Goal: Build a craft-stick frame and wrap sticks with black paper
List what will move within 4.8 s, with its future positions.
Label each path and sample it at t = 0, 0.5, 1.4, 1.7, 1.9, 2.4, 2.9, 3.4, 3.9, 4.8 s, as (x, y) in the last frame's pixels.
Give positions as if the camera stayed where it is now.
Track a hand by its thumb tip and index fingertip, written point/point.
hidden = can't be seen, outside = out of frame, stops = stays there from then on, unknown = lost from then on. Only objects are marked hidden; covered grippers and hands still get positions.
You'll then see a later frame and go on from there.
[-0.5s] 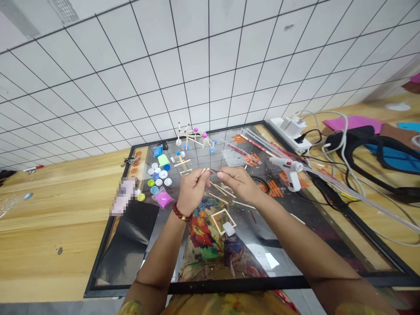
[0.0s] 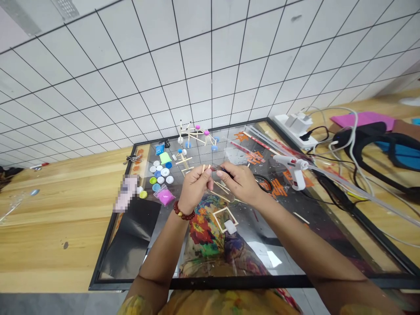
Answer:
blue thread snips: (219, 169) (218, 171) (217, 169) (220, 172) (218, 167) (220, 169) (218, 166) (226, 170) (226, 174) hidden
short wooden stick: (209, 168) (213, 172) (212, 172) (212, 170) (212, 169) (213, 169) (209, 167) (205, 166) (203, 175) (207, 170)
left hand: (212, 168)/(214, 177) (211, 175)/(215, 178) (212, 173)/(213, 181) (216, 170)/(216, 187) (213, 172)/(214, 173) (215, 170)/(217, 182) (209, 165)/(215, 170) (210, 165)/(212, 165) (201, 167)/(204, 165) (213, 166)/(213, 165)
right hand: (216, 172)/(223, 179) (216, 174)/(221, 181) (215, 171)/(224, 183) (218, 174)/(223, 185) (217, 171)/(228, 182) (218, 171)/(227, 183) (218, 167)/(222, 179) (222, 171)/(227, 169) (221, 176)/(225, 171) (210, 180)/(223, 175)

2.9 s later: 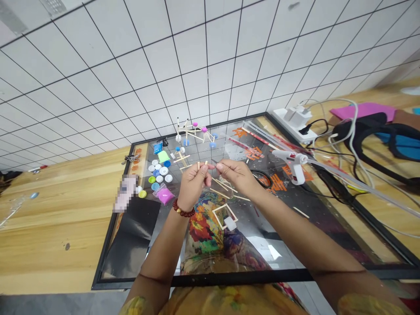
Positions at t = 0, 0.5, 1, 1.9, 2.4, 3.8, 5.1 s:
blue thread snips: (216, 164) (224, 167) (225, 171) hidden hidden hidden hidden
short wooden stick: (206, 164) (203, 164) (201, 173) (205, 168) (217, 184) stops
short wooden stick: (199, 165) (196, 165) (198, 173) (201, 168) (216, 185) stops
left hand: (207, 163)/(213, 168) (207, 163)/(210, 163) (199, 165)/(202, 163) (211, 164)/(211, 163) (230, 175)/(231, 179) (230, 180)/(230, 190) (228, 179)/(231, 185)
right hand: (216, 164)/(220, 176) (220, 168)/(225, 165) (220, 173)/(223, 168) (208, 178)/(221, 173) (214, 171)/(213, 173) (216, 175)/(213, 176) (215, 171)/(215, 171)

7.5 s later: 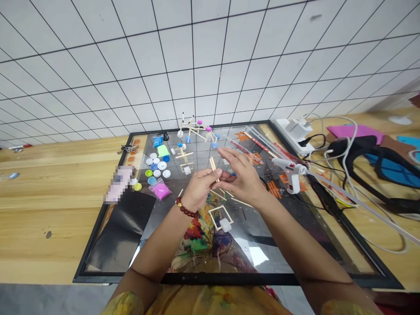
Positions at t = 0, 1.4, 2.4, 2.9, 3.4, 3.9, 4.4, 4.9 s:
short wooden stick: (215, 167) (215, 171) (224, 177) (223, 176) (224, 177) (208, 181) (223, 177) (215, 207)
short wooden stick: (213, 167) (212, 173) (223, 178) (221, 178) (223, 181) (195, 188) (189, 188) (194, 191)
left hand: (228, 170)/(229, 178) (222, 166)/(225, 171) (235, 177)/(232, 183) (235, 179)/(233, 183) (237, 184)/(235, 186) (202, 188)/(207, 190) (191, 192)/(194, 185) (192, 195)/(196, 189)
right hand: (211, 183)/(215, 150) (215, 185)/(213, 153) (219, 171)/(218, 170) (219, 171)/(217, 169) (221, 173)/(218, 169) (209, 174)/(209, 173) (217, 175)/(222, 177) (222, 208)/(220, 208)

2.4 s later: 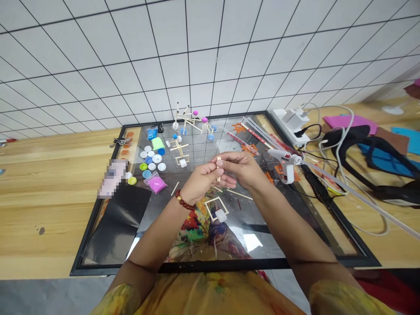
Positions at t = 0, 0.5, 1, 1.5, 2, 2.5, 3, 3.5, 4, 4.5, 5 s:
square stick frame with white cap: (217, 209) (217, 209) (217, 209) (217, 209) (217, 209) (216, 210) (209, 202) (209, 184) (209, 187) (205, 195) (195, 205)
short wooden stick: (220, 169) (218, 169) (220, 172) (199, 175) (214, 170) (208, 199) (213, 192) (218, 161) (208, 173) (203, 175) (210, 201)
short wooden stick: (218, 169) (216, 169) (218, 171) (191, 180) (185, 180) (190, 184) (187, 181) stops
left hand: (230, 168)/(227, 175) (231, 170)/(228, 175) (232, 175)/(231, 177) (197, 181)/(202, 183) (186, 185)/(190, 178) (188, 188)/(192, 182) (196, 187)/(198, 182) (209, 175)/(210, 176) (209, 178)/(211, 179) (207, 185)/(207, 188) (201, 206)/(204, 197)
right hand: (215, 163)/(213, 162) (214, 163)/(213, 160) (216, 164)/(213, 161) (204, 166)/(205, 165) (212, 167)/(218, 169) (217, 199)/(216, 199) (215, 194)/(215, 197) (217, 159)/(219, 159) (205, 166)/(209, 166) (200, 171)/(204, 171) (212, 200)/(217, 198)

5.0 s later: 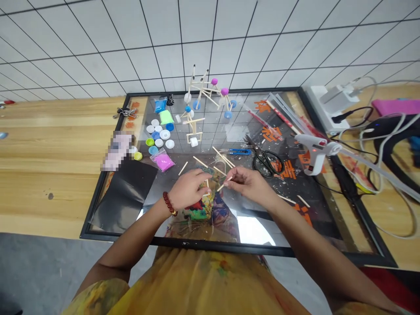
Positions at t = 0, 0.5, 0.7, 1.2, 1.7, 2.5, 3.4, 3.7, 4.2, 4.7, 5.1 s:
short wooden stick: (224, 185) (215, 187) (214, 185) (214, 184) (216, 185) (216, 185) (216, 185) (216, 185) (214, 185) stops
short wooden stick: (219, 171) (219, 171) (219, 171) (219, 171) (221, 168) (219, 182) (218, 179) (215, 183) stops
left hand: (209, 189)/(214, 180) (206, 197)/(209, 176) (207, 196)/(208, 175) (207, 198)/(207, 175) stops
right hand: (222, 184)/(228, 182) (222, 185)/(223, 186) (223, 186)/(222, 186) (222, 185)/(220, 189) (229, 175)/(227, 173) (219, 187)/(218, 189) (227, 178)/(225, 179) (223, 184)/(221, 185) (220, 188)/(216, 183) (218, 187)/(215, 189) (216, 186)/(212, 187)

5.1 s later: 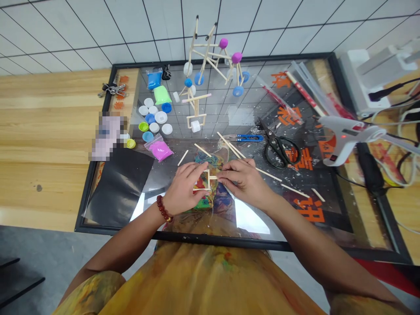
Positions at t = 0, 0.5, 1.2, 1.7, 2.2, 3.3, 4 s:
short wooden stick: (203, 151) (203, 151) (203, 151) (209, 153) (216, 178) (219, 178) (274, 188)
short wooden stick: (215, 177) (224, 176) (231, 150) hidden hidden hidden hidden
right hand: (220, 178)/(215, 179) (240, 178)/(238, 171) (244, 156)/(243, 155) (216, 155)/(217, 156) (226, 182)/(223, 182) (223, 193)/(224, 199) (218, 195)/(217, 185)

